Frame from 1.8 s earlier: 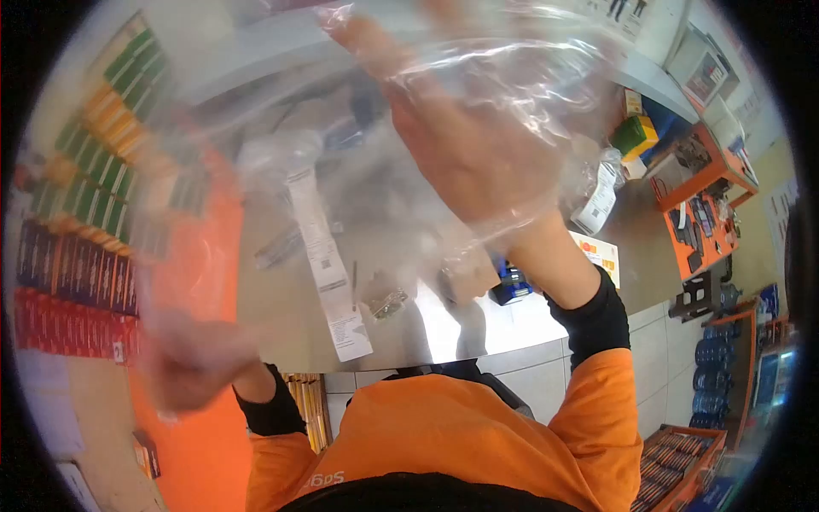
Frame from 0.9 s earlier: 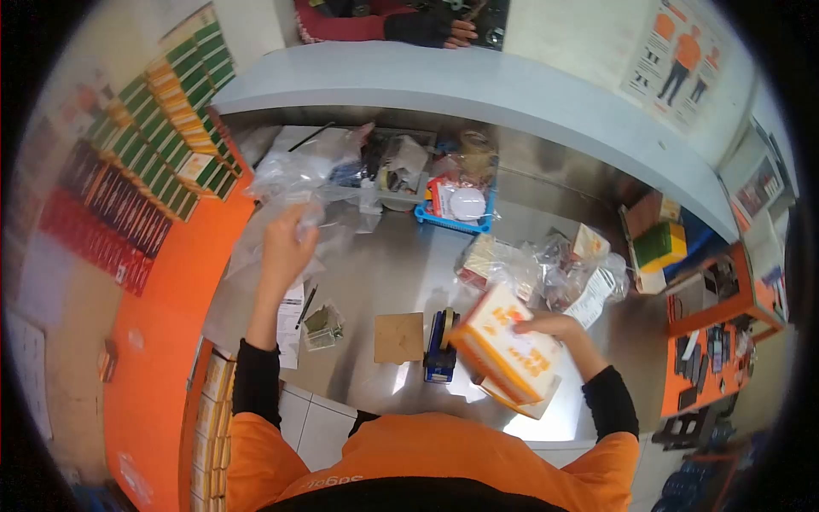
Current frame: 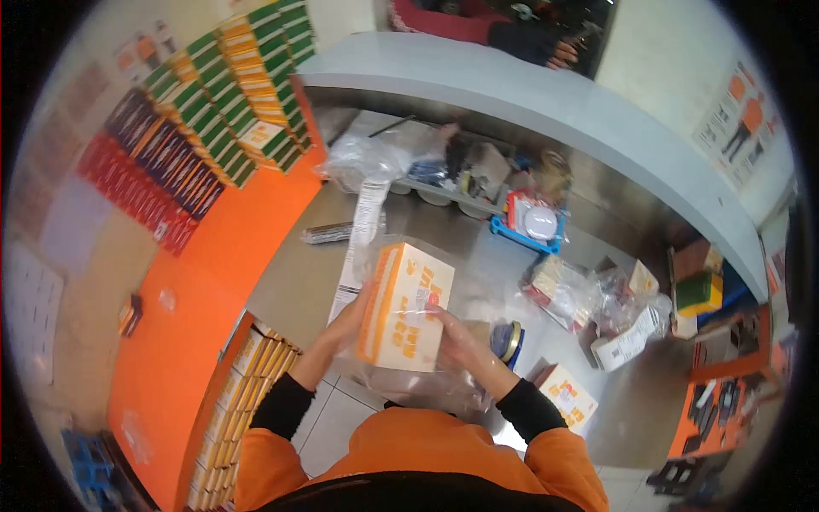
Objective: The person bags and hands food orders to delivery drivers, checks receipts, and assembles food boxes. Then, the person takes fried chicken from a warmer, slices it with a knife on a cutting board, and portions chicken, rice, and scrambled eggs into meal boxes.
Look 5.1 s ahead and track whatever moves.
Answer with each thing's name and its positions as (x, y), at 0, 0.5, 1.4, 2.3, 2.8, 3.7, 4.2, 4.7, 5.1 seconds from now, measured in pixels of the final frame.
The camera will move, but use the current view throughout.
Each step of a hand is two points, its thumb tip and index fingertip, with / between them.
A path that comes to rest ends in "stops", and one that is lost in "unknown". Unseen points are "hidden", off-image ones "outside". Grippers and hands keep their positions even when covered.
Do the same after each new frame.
clear plastic bag: (416, 330) (424, 274) (444, 274) (388, 258) (391, 251) (417, 228) (415, 218) (413, 232) (425, 235)
white and orange food box: (407, 307) (415, 260) (433, 259) hidden hidden hidden hidden hidden hidden
white and orange food box: (566, 399) (566, 399) (542, 357) (404, 252) (404, 252) hidden hidden hidden hidden
small brown cardboard box: (461, 347) (461, 347) (461, 347) (458, 347) (414, 328) (426, 237) stops
bunch of green sauce packets: (381, 324) (381, 324) (381, 324) (381, 324) (381, 324) (381, 324) (393, 342) hidden hidden
left hand: (364, 273)/(379, 281) (398, 305)/(424, 302) (438, 319)/(396, 306) (366, 294)/(357, 258) (366, 309)/(362, 271) (382, 189)/(382, 155) (374, 211)/(375, 158) (375, 195)/(368, 138) (383, 216)/(350, 166)
right hand: (430, 302)/(414, 299) (416, 260)/(409, 262) (559, 338)/(539, 327) (459, 356)/(464, 323) (413, 320)/(418, 305) (478, 227)/(486, 211) (387, 349)/(382, 336) (390, 216)/(397, 215) (507, 284)/(510, 247)

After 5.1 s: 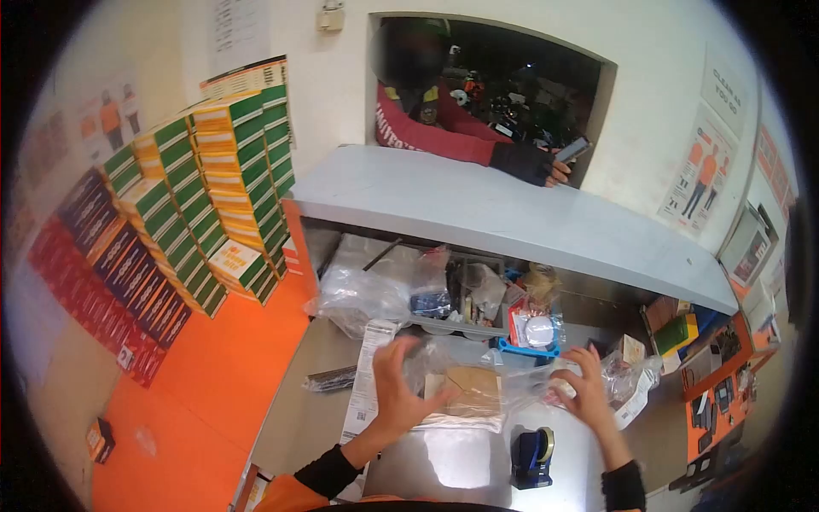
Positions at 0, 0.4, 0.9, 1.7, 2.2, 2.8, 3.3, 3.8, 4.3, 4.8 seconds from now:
clear plastic bag: (476, 388) (469, 389) (466, 433) (473, 446) (519, 470) (477, 467) (465, 465) (461, 450) stops
left hand: (446, 384)/(408, 340) (471, 395)/(473, 354) (487, 436)/(485, 403) (507, 455)/(512, 428) (579, 461)/(578, 467) (472, 479)/(469, 459) (463, 454)/(467, 443) (455, 442)/(465, 426) (470, 441)/(474, 432) (464, 431)/(466, 419)
right hand: (549, 407)/(551, 378) (475, 400)/(497, 361) (488, 437)/(487, 420) (453, 456)/(441, 433) (533, 452)/(515, 441) (487, 457)/(482, 451) (497, 414)/(479, 401) (489, 315)/(491, 313) (480, 438)/(479, 429) (456, 453)/(461, 442)

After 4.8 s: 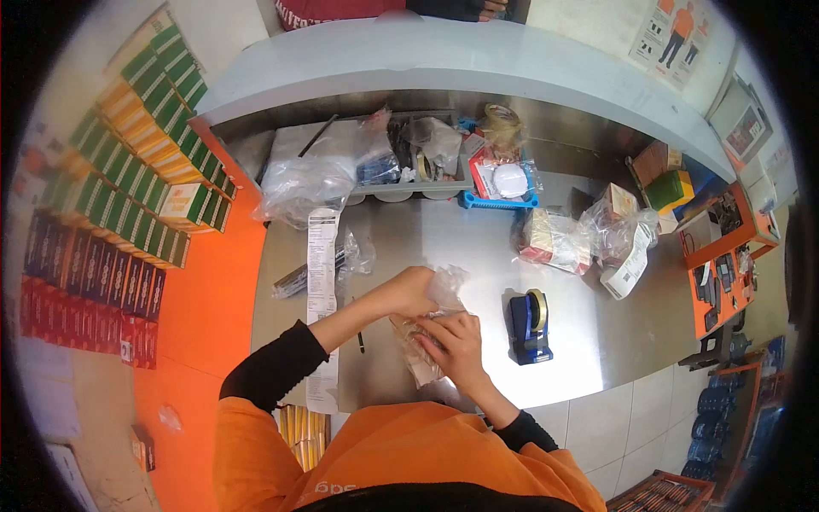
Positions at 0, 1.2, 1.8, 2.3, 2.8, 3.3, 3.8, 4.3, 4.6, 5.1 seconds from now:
clear plastic bag: (433, 326) (431, 337) (451, 297) (464, 237) stops
long paper receipt: (321, 301) (321, 301) (321, 301) (318, 277) (473, 285) (489, 342) (506, 354) (467, 349) (465, 368) (325, 333)
left hand: (430, 305)/(432, 290) (436, 307)/(439, 296) (456, 275)/(455, 241) (335, 286)/(328, 256) (500, 306)/(510, 259) (470, 337)/(499, 319) (500, 341)/(503, 339) (458, 309)/(456, 314) (466, 322)/(463, 325) (334, 268)/(334, 279)
right hand: (426, 333)/(427, 319) (450, 305)/(448, 301) (473, 258)/(463, 246) (535, 347)/(559, 330) (433, 368)/(438, 351) (522, 321)/(511, 316) (538, 298)/(534, 289) (528, 288)/(525, 284) (492, 313)/(495, 308) (575, 341)/(576, 339)

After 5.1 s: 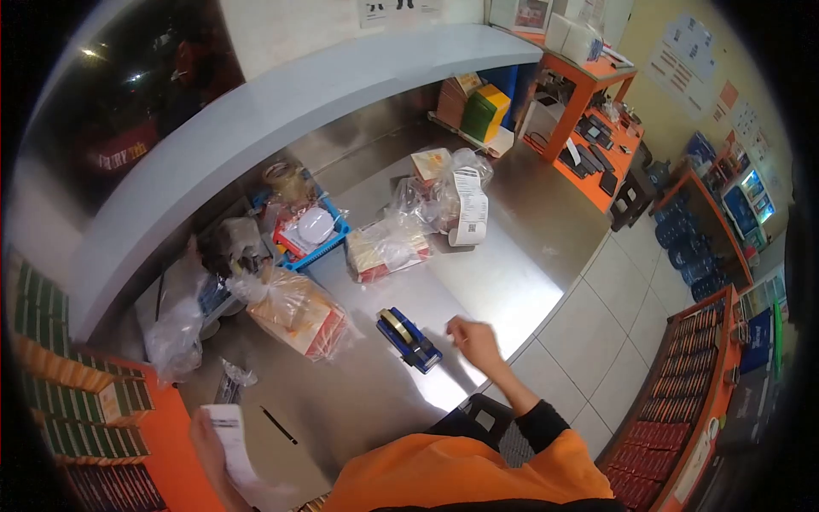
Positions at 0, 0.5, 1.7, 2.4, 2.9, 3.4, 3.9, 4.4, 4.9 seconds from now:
long paper receipt: (238, 454) (380, 395) (377, 398) (373, 365) (346, 394) stops
bagged food order with receipt: (450, 196) (450, 196) (450, 196) (458, 183) (323, 70) (200, 99) (176, 121) hidden hidden
left hand: (207, 407)/(217, 413) (362, 369)/(358, 370) (361, 374)/(354, 373) (362, 374)/(350, 365) (235, 209)/(174, 141) (191, 155)/(169, 133) (161, 173)/(136, 154) (420, 387)/(426, 377) (426, 361)/(430, 358)
right hand: (444, 331)/(446, 327) (397, 241)/(388, 223) (490, 171)/(498, 154) (478, 128)/(480, 128) outside (187, 18)/(192, 23) (204, 25)/outside (428, 357)/(426, 348) (457, 416)/(460, 419)

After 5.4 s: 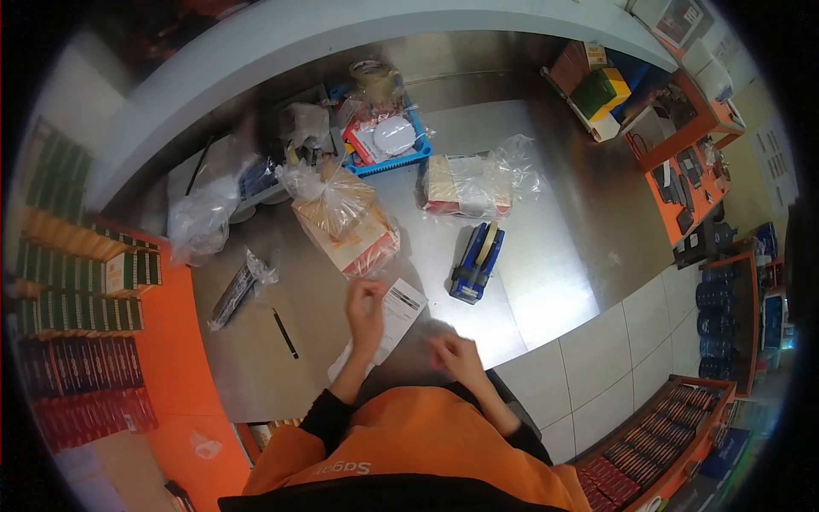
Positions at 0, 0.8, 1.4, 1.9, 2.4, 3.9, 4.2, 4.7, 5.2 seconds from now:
clear plastic bag: (343, 218) (343, 218) (343, 218) (343, 218) (343, 218) (343, 218) (343, 218) (336, 223) (337, 260)
long paper receipt: (386, 326) (396, 334) (346, 261) (339, 255) (339, 255) (339, 255) (339, 255) (341, 261) (377, 286)
left hand: (386, 287)/(387, 286) (354, 305)/(359, 307) (311, 222)/(307, 223) (294, 259)/(286, 253) (303, 256)/(300, 248) (294, 286)/(307, 277) (294, 284)/(294, 271) (323, 196)/(311, 176) (298, 247)/(301, 249)
right hand: (437, 336)/(440, 349) (419, 321)/(429, 323) (375, 219)/(384, 219) (458, 177)/(462, 169) (478, 188)/(484, 171) (378, 168)/(380, 148) (421, 230)/(421, 223) (392, 271)/(394, 268) (391, 276)/(392, 270)

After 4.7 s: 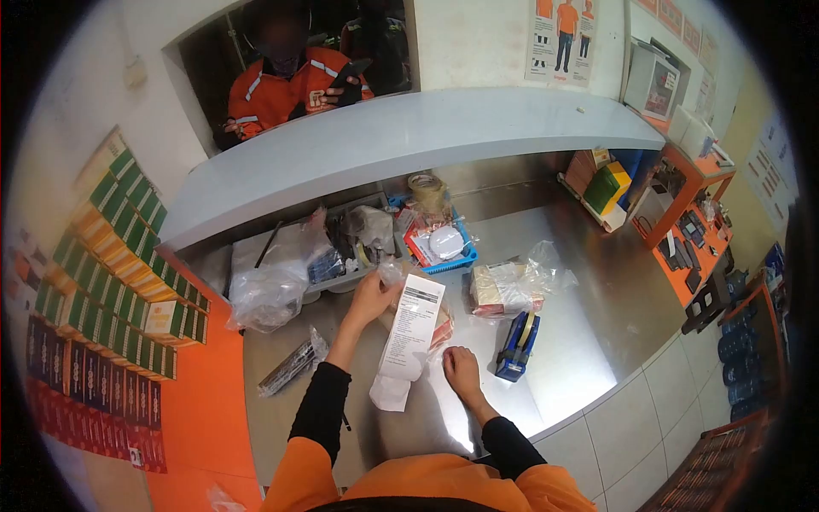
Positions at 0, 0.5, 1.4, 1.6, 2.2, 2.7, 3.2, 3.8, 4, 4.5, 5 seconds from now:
clear plastic bag: (403, 311) (398, 345) (402, 375) (408, 376) (427, 389) (402, 368) (403, 364) (394, 368) (392, 371) (347, 359) (219, 138)
long paper receipt: (409, 340) (435, 365) (443, 403) (454, 403) (477, 410) (425, 392) (420, 373) (421, 381) (417, 376) (379, 365) (307, 139)
left hand: (401, 284)/(390, 268) (379, 323)/(380, 326) (376, 377)/(378, 376) (391, 395)/(387, 382) (358, 406)/(352, 385) (373, 354)/(365, 338) (376, 351)/(373, 341) (414, 393)/(407, 363) (381, 381)/(374, 361) (311, 336)/(308, 327) (232, 180)/(162, 89)
right hand: (447, 354)/(449, 352) (446, 358)/(447, 353) (427, 384)/(416, 381) (434, 387)/(421, 384) (453, 394)/(440, 389) (430, 358)/(420, 354) (418, 393)/(413, 371) (452, 358)/(441, 347) (464, 356)/(451, 357) (401, 363)/(400, 341) (329, 122)/(316, 122)

